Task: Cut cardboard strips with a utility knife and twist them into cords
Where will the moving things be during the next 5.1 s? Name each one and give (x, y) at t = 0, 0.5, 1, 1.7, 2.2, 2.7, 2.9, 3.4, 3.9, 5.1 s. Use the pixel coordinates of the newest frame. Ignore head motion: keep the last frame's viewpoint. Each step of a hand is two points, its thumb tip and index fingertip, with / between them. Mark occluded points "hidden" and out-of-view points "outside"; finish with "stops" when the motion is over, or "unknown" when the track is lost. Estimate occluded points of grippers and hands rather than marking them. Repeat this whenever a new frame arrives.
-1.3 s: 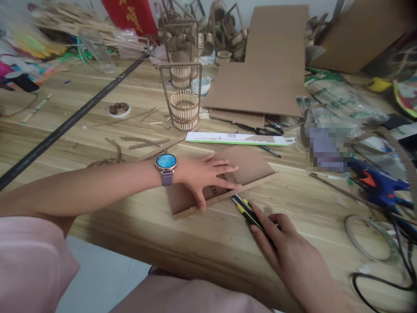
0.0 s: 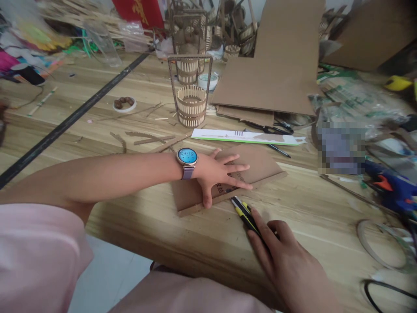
printed brown cardboard piece: (227, 179) (227, 179) (231, 179) (234, 177) (234, 175) (235, 175) (235, 175) (234, 174) (234, 175) (240, 172)
yellow and black utility knife: (251, 223) (243, 224) (251, 225) (260, 220) (254, 222) (253, 224) (255, 227) (250, 226) (246, 230) (243, 234)
left hand: (206, 206)/(250, 189) (204, 207)/(248, 188) (217, 210)/(259, 183) (213, 215)/(254, 189) (212, 212)/(254, 188) (211, 215)/(253, 188) (210, 212)/(253, 188) (211, 211)/(253, 187) (210, 210)/(253, 189) (200, 215)/(248, 202)
right hand: (255, 237)/(250, 212) (248, 239)/(244, 214) (255, 236)/(250, 211) (264, 229)/(257, 206) (264, 236)/(259, 211) (261, 238)/(255, 212) (261, 237)/(253, 212) (258, 238)/(249, 213) (254, 241)/(246, 216) (249, 241)/(242, 218)

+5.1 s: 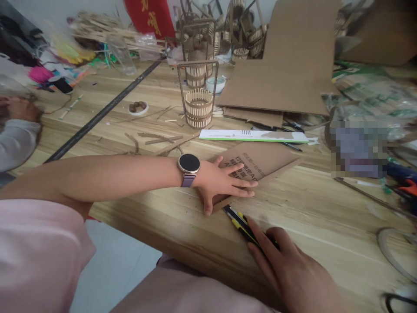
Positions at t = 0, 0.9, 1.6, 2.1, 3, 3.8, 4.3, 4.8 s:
printed brown cardboard piece: (245, 171) (244, 172) (243, 170) (241, 170) (244, 166) (241, 188) (253, 204) (259, 205)
yellow and black utility knife: (248, 232) (240, 239) (234, 237) (254, 248) (273, 256) stops
narrow cardboard strip: hidden hidden hidden hidden hidden (266, 173) (267, 174) (282, 164)
left hand: (205, 211)/(253, 201) (206, 211)/(253, 196) (227, 204)/(252, 203) (229, 203)/(243, 198) (202, 192)/(217, 184) (204, 165)/(203, 147) (215, 191)/(215, 172) (228, 176)/(226, 170)
right hand: (253, 240)/(247, 217) (247, 248)/(240, 224) (243, 248)/(236, 223) (263, 258)/(247, 233) (280, 182)/(269, 175) (289, 184)/(290, 173) (283, 188)/(287, 176) (298, 184)/(311, 181)

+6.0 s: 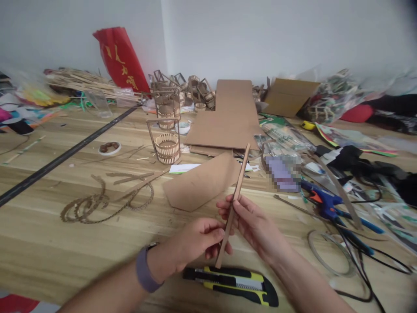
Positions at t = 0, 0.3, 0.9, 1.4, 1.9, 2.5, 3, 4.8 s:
narrow cardboard strip: (233, 205) (235, 208) (295, 167) (213, 187) (198, 185) (203, 192) (199, 181) (216, 243)
left hand: (236, 231)/(236, 241) (226, 224)/(228, 238) (201, 192)/(207, 200) (224, 220)/(228, 226) (216, 208)/(211, 214) (219, 215)/(218, 219) (215, 211)/(210, 214) (206, 204)/(207, 204)
right hand: (233, 201)/(227, 202) (243, 193)/(241, 192) (306, 183)/(320, 188) (233, 229)/(228, 240) (223, 231)/(224, 236) (222, 231)/(220, 236) (219, 236)/(219, 243) unknown

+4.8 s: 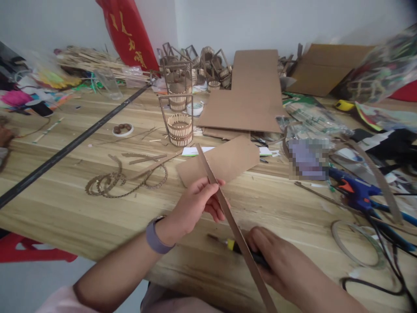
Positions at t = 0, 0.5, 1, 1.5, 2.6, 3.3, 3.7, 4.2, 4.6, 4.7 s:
yellow and black utility knife: hidden (264, 239) (262, 211) (265, 219) (274, 217) (268, 224) (271, 222) (262, 219) (268, 218) (269, 218)
narrow cardboard strip: (233, 224) (229, 216) (238, 185) (229, 179) (238, 194) (233, 185) (237, 189) (234, 187) (239, 188) (239, 188)
left hand: (223, 186)/(223, 186) (227, 186)/(225, 185) (249, 225)/(244, 203) (240, 219)/(232, 192) (247, 235)/(249, 204) (247, 233)/(244, 199) (246, 231)/(246, 199) (244, 220)/(243, 198) (248, 220)/(247, 200) (248, 219)/(248, 199)

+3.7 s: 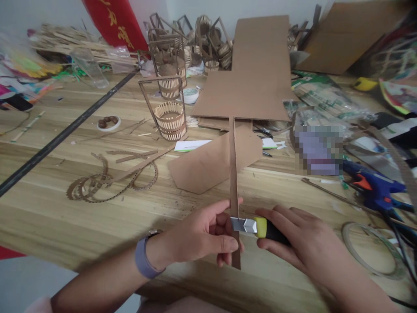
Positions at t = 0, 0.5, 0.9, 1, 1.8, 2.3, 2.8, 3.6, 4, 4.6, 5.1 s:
yellow and black utility knife: (274, 232) (263, 230) (270, 227) (270, 227) (274, 224) (268, 224) (258, 228) (269, 220) (258, 226) (266, 224) (273, 218)
narrow cardboard strip: (234, 191) (231, 189) (236, 192) (237, 192) (240, 197) (235, 192) (234, 196) (234, 202) (228, 206) (230, 211) (230, 216)
left hand: (243, 246)/(245, 202) (241, 230)/(241, 200) (246, 235)/(246, 204) (246, 234)/(247, 203) (247, 239)/(255, 221) (240, 218)/(242, 225) (245, 223)/(238, 232) (243, 224)/(238, 230) (240, 217)/(242, 221) (240, 217)/(248, 226) (241, 218)/(242, 233)
right hand: (259, 239)/(257, 217) (248, 236)/(251, 218) (255, 232)/(255, 214) (255, 231)/(256, 214) (257, 227)/(259, 212) (252, 227)/(258, 212) (243, 232)/(249, 216) (254, 222)/(260, 209) (243, 229)/(251, 215) (251, 225)/(256, 210) (254, 220)/(259, 206)

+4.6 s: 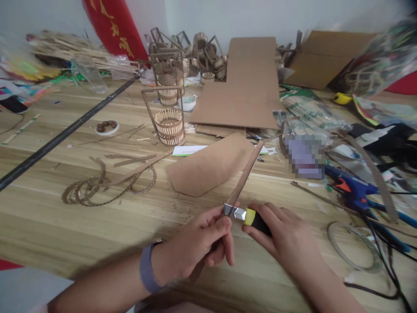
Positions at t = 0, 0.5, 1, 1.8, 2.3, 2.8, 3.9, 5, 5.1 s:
yellow and black utility knife: (259, 223) (266, 219) (252, 226) (262, 218) (270, 213) (249, 222) (252, 224) (255, 222) (254, 221)
narrow cardboard strip: (227, 211) (227, 216) (220, 216) (221, 223) (224, 228) (209, 231) (216, 229) stops
left hand: (235, 216)/(243, 226) (236, 216)/(237, 232) (234, 214)/(236, 210) (236, 218)/(235, 230) (237, 223)/(247, 219) (232, 210)/(235, 204) (236, 217)/(244, 217) (226, 206)/(235, 216) (227, 206)/(231, 216)
right hand: (246, 225)/(250, 212) (248, 220)/(253, 207) (237, 228)/(244, 214) (247, 219)/(253, 206) (254, 213)/(260, 203) (234, 225)/(244, 213) (236, 226)/(244, 212) (239, 222)/(245, 211) (239, 222)/(245, 211)

